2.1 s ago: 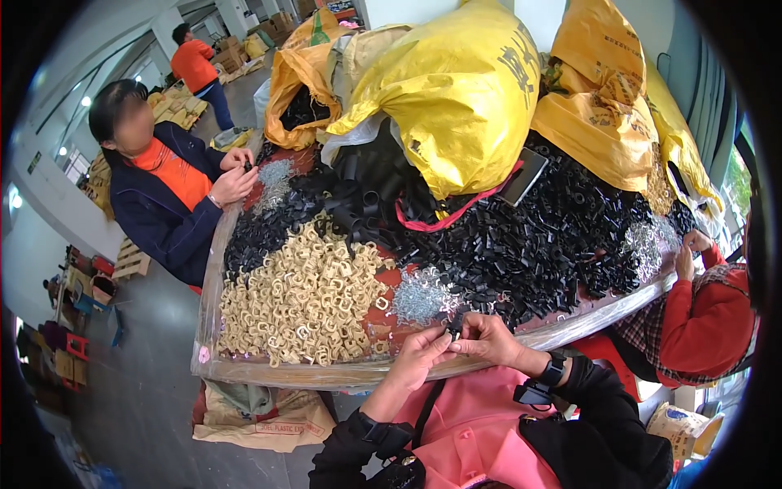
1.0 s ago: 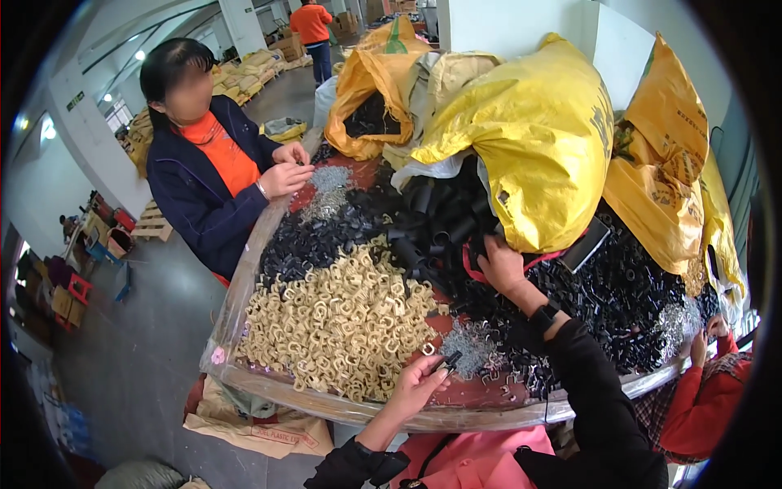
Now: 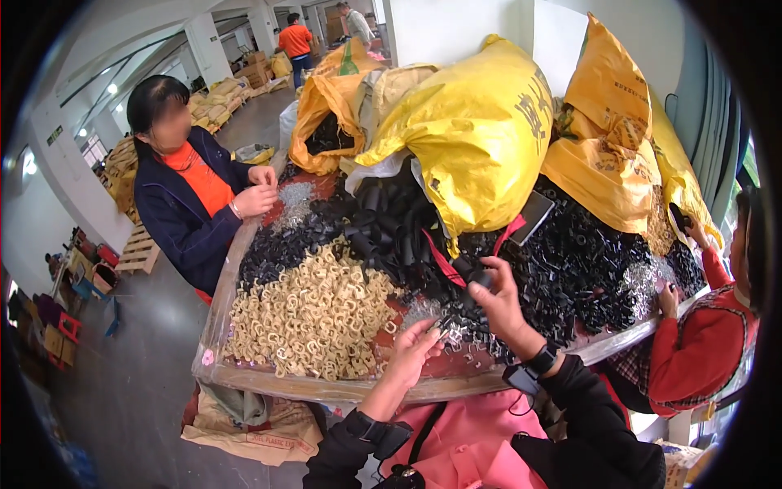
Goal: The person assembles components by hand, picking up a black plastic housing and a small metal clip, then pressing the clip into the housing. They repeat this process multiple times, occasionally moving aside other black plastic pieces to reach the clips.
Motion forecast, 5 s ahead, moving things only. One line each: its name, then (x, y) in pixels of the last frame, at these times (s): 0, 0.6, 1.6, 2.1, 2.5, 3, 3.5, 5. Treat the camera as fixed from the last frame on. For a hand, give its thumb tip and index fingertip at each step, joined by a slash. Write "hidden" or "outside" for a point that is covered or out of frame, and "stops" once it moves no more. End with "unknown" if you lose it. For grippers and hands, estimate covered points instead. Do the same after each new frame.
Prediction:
black latch insert with beige ring: (441, 325) (447, 350) (451, 365) (457, 374) hidden hidden hidden hidden
black cylindrical plastic housing: (484, 280) (471, 338) (471, 370) (475, 379) (470, 385) (470, 386) (529, 383) hidden
left hand: (435, 331)/(439, 321) (448, 357)/(450, 343) (452, 362)/(448, 341) (434, 344)/(433, 331) (452, 335)/(465, 319) (464, 340)/(473, 321) (511, 355)/(505, 329) (470, 357)/(465, 357)
right hand: (475, 285)/(483, 264) (473, 340)/(475, 326) (466, 389)/(457, 342) (479, 414)/(448, 364) (471, 421)/(449, 374) (468, 422)/(453, 374) (530, 407)/(515, 384) (470, 360)/(466, 363)

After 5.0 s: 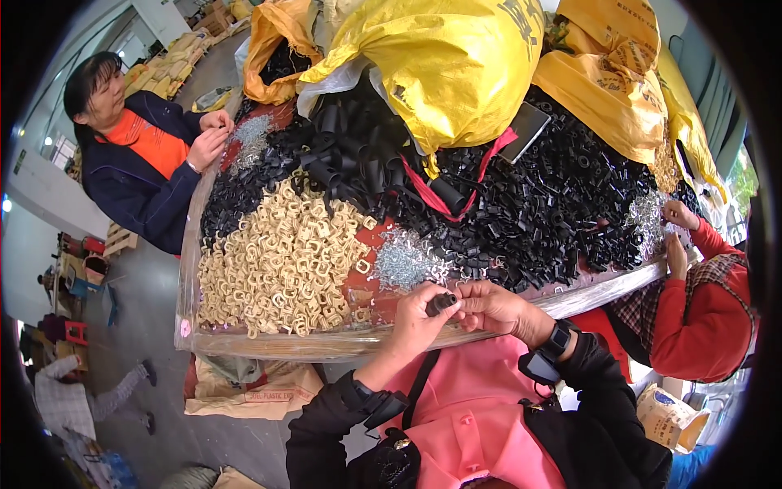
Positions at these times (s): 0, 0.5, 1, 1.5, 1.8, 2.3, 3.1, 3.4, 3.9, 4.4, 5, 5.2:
small black latch insert: (440, 303) (430, 295) (444, 290) (442, 302) (429, 298) (424, 297) (436, 292) (432, 287) (435, 284) (436, 280) stops
small metal clip: hidden hidden hidden hidden hidden hidden hidden hidden hidden (459, 270) (449, 278) (448, 283)
left hand: (457, 301)/(452, 300) (448, 292)/(443, 291) (430, 297)/(441, 284) (438, 311)/(448, 300) (421, 310)/(430, 302) (415, 307)/(421, 300) (425, 302)/(429, 297) (423, 297)/(426, 293) (424, 294)/(428, 291) (425, 290)/(430, 286) stops
right hand: (457, 304)/(453, 307) (454, 293)/(448, 299) (454, 308)/(452, 299) (450, 316)/(451, 310) (452, 307)/(454, 299) (474, 275)/(476, 263) (464, 269)/(466, 259) (466, 265)/(470, 259) (464, 271)/(468, 264) (463, 267)/(460, 274) (455, 283)/(452, 289) (455, 287)/(456, 288)

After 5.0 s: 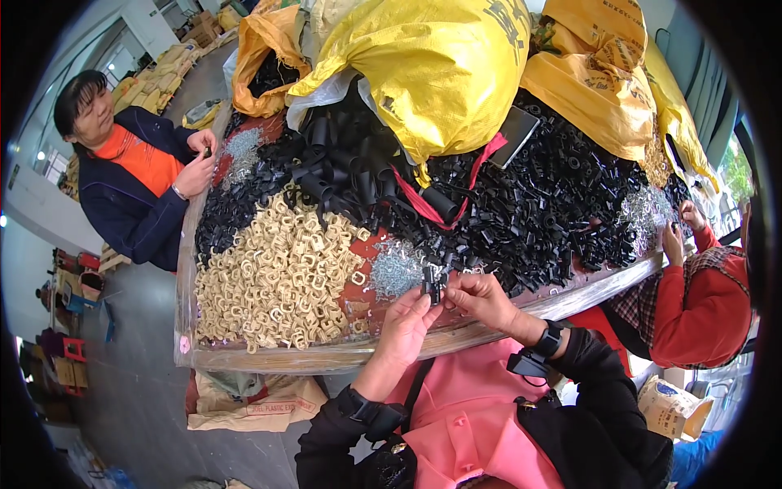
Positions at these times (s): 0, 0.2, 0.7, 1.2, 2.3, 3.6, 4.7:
small black latch insert: (433, 284) (432, 286) (430, 296) (430, 298) (441, 303) (415, 308) (404, 298)
small metal clip: (444, 286) (443, 291) (441, 302) (446, 297) (450, 302) hidden hidden
left hand: (424, 299)/(432, 287) (422, 302)/(427, 289) (419, 309)/(427, 297) (419, 313)/(426, 299) (426, 315)/(436, 302) (409, 322)/(415, 310) (398, 315)/(399, 301)
right hand: (450, 291)/(447, 297) (451, 295)/(451, 296) (448, 298)/(450, 303) (456, 302)/(456, 308) (459, 307)/(461, 311) (437, 323)/(441, 316) (405, 297)/(410, 307)

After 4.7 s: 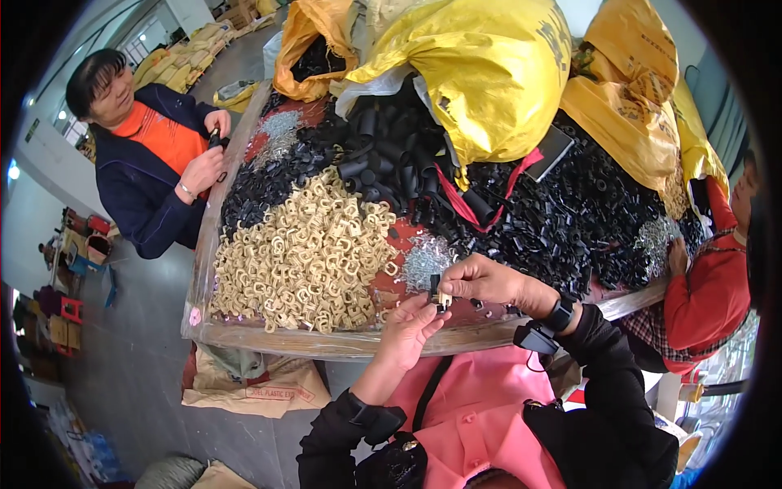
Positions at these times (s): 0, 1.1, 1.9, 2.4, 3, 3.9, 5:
small black latch insert: (436, 292) (407, 297) (389, 283) (421, 287) (431, 301) (438, 287) (449, 310)
black cylindrical plastic housing: (478, 205) (478, 205) (478, 205) (478, 205) (478, 205) (532, 218) (474, 312)
beige plastic ring clip: (445, 298) (409, 303) (392, 294) (423, 298) (432, 302) (434, 299) hidden
left hand: (429, 309)/(430, 295) (402, 304)/(408, 298) (388, 298)/(388, 287) (416, 300)/(419, 288) (424, 301)/(434, 300) (428, 298)/(432, 290) (458, 316)/(458, 300)
right hand: (443, 290)/(444, 301) (413, 258)/(420, 255) (411, 253)/(405, 249) (436, 292)/(431, 283) (444, 289)/(443, 283) (544, 205)/(519, 199) (479, 285)/(467, 286)

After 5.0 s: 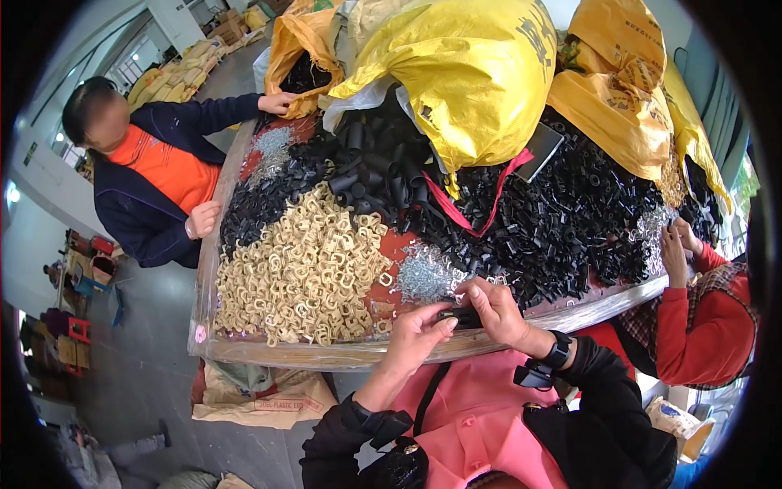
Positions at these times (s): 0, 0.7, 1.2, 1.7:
small black latch insert: (444, 317) (451, 323) (456, 320) (464, 315)
black cylindrical plastic housing: (467, 318) (474, 333) (475, 328) (482, 323)
left hand: (452, 323)/(452, 306) (460, 337)/(452, 296) (463, 338)/(460, 300) (468, 333)/(463, 294)
right hand: (470, 291)/(459, 293) (478, 368)/(447, 304) (482, 360)/(452, 300) (488, 353)/(459, 300)

